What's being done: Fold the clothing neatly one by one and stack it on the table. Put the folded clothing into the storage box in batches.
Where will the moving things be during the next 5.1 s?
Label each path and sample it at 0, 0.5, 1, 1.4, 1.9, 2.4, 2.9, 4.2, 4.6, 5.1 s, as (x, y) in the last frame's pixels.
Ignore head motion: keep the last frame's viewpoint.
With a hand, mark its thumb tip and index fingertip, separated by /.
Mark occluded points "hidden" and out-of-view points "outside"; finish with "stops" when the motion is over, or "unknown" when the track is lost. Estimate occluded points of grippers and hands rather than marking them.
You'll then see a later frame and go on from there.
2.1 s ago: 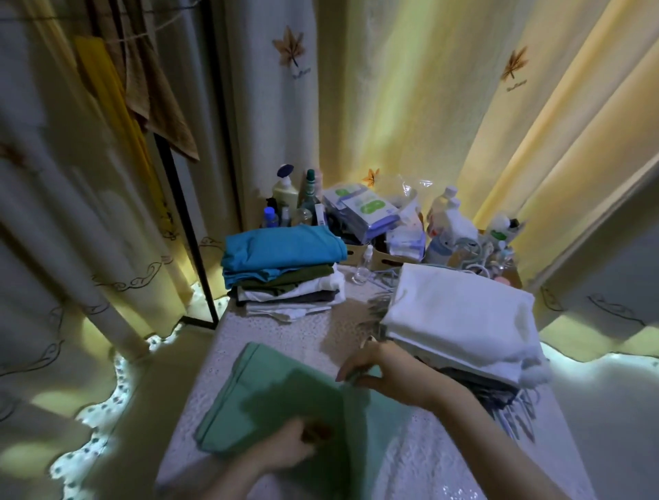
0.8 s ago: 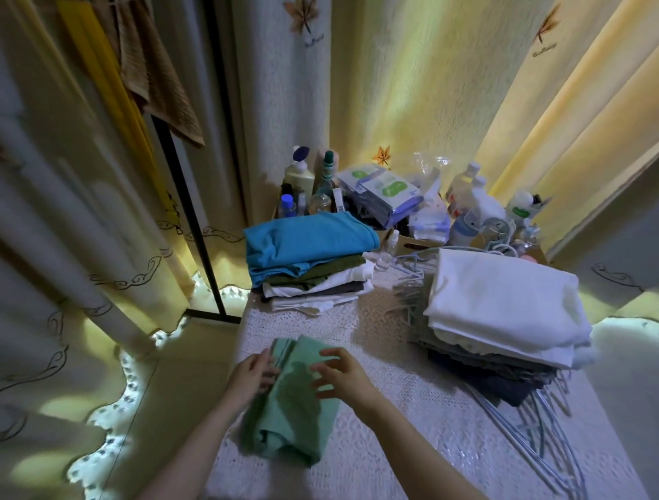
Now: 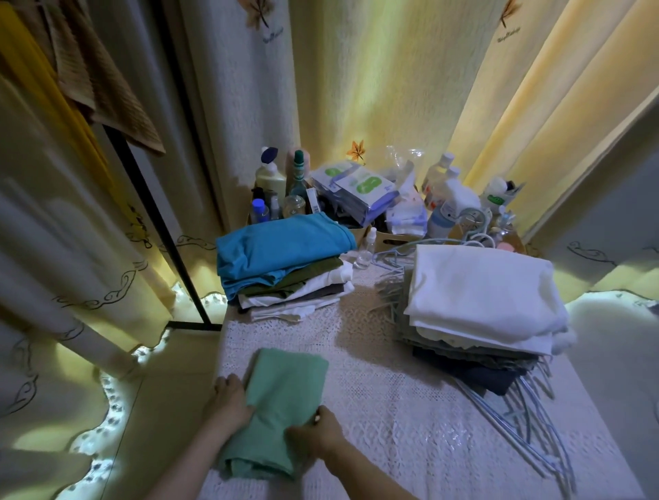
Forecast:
light green garment: (278, 410) (392, 400) (524, 246) (508, 286) (485, 258) (483, 257) (487, 266) (509, 174) (462, 298) (295, 447)
folded white clothes: (486, 294) (486, 294) (486, 294) (486, 294) (517, 298) (516, 302) (516, 307) (483, 243) (455, 363) outside
left hand: (256, 403)/(239, 381) (357, 365)/(353, 355) (483, 218)/(459, 209) (501, 285)/(493, 243) (510, 287)/(510, 252) (512, 287)/(512, 251) (511, 313)/(518, 268) (429, 265)/(454, 276) (402, 290)/(390, 275) outside/(175, 465)
right hand: (285, 432)/(301, 418) (425, 350)/(412, 343) (591, 233)/(598, 208) (532, 275)/(536, 264) (570, 310)/(555, 314) (554, 289)/(558, 307) (542, 266)/(511, 290) (621, 171)/(559, 182) (521, 288)/(499, 292) (353, 392)/(334, 381)

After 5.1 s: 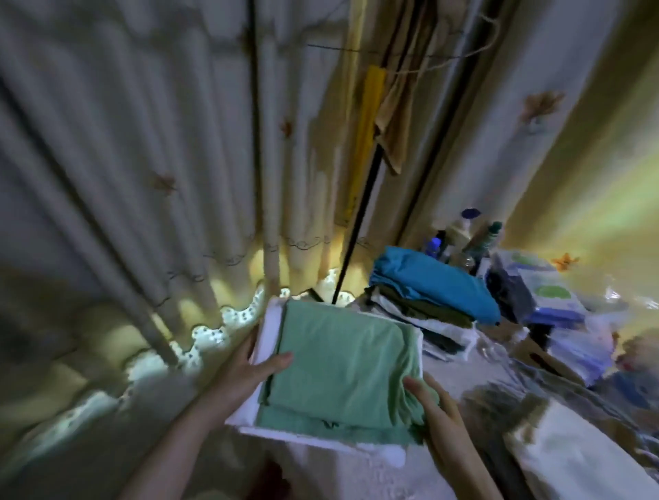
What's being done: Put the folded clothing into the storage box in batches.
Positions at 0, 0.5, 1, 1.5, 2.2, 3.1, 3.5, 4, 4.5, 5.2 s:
light green garment: (345, 371) outside hidden hidden outside outside stops
folded white clothes: (314, 439) outside hidden hidden outside outside outside hidden hidden hidden
left hand: (293, 352)/(286, 321) outside unknown
right hand: (403, 385)/(395, 373) outside unknown

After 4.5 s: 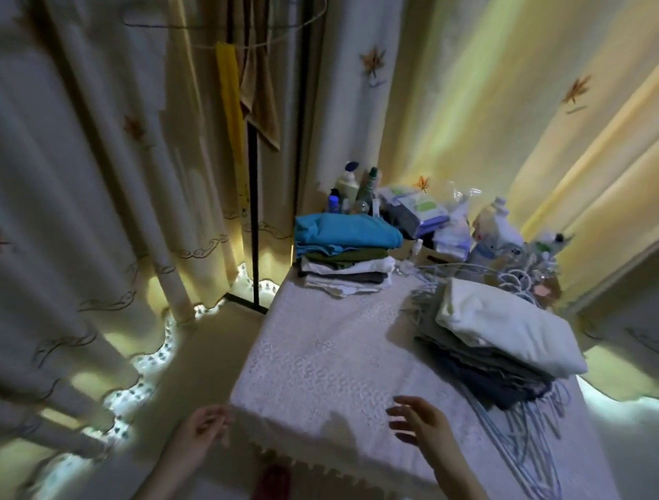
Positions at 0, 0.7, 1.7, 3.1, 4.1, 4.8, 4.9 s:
teal-topped stack of folded clothes: (347, 237) (347, 237) (343, 226) (225, 354) hidden hidden hidden
left hand: (214, 427)/(225, 417) (366, 243)/(365, 215) (358, 250)/(362, 222) (185, 379)/(156, 368) unknown
right hand: (402, 407)/(391, 404) (394, 274)/(399, 269) (391, 207)/(366, 220) (276, 332)/(277, 302) unknown

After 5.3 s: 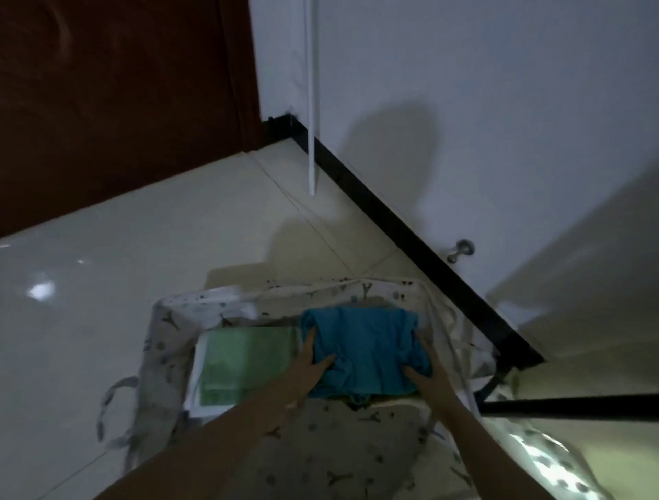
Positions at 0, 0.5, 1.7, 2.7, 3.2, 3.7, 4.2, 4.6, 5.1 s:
teal-topped stack of folded clothes: (364, 350) (352, 346) (358, 333) stops
left hand: (338, 350)/(316, 321) (317, 358)/(322, 349) unknown
right hand: (402, 369)/(413, 339) (394, 361)/(400, 347) unknown

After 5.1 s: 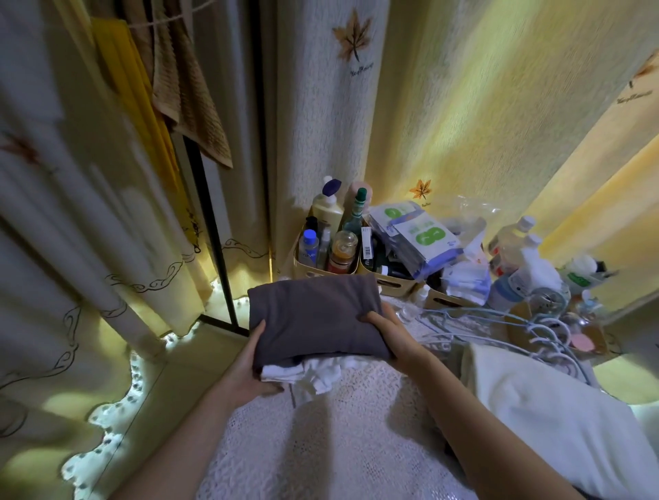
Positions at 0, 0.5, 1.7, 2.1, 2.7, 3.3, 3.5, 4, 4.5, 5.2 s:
dark gray and white folded clothes: (317, 324) (346, 362) (277, 442) outside hidden hidden hidden outside outside outside
left hand: (269, 323)/(290, 337) (299, 362)/(294, 369) (209, 455)/(187, 426) outside unknown
right hand: (358, 315)/(362, 301) (386, 360)/(396, 346) (331, 435)/(347, 399) outside unknown

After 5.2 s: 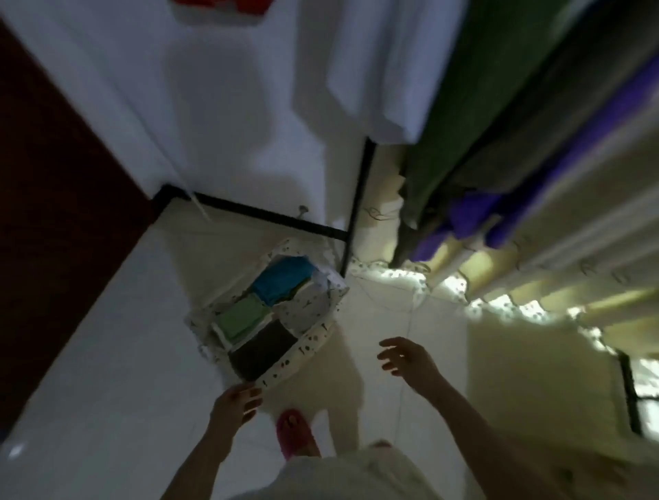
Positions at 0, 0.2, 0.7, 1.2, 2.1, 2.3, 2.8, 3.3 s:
left hand: (251, 392)/(257, 389) (321, 395)/(325, 395) (645, 480)/outside outside unknown
right hand: (392, 360)/(380, 352) (502, 417)/(490, 407) outside outside unknown

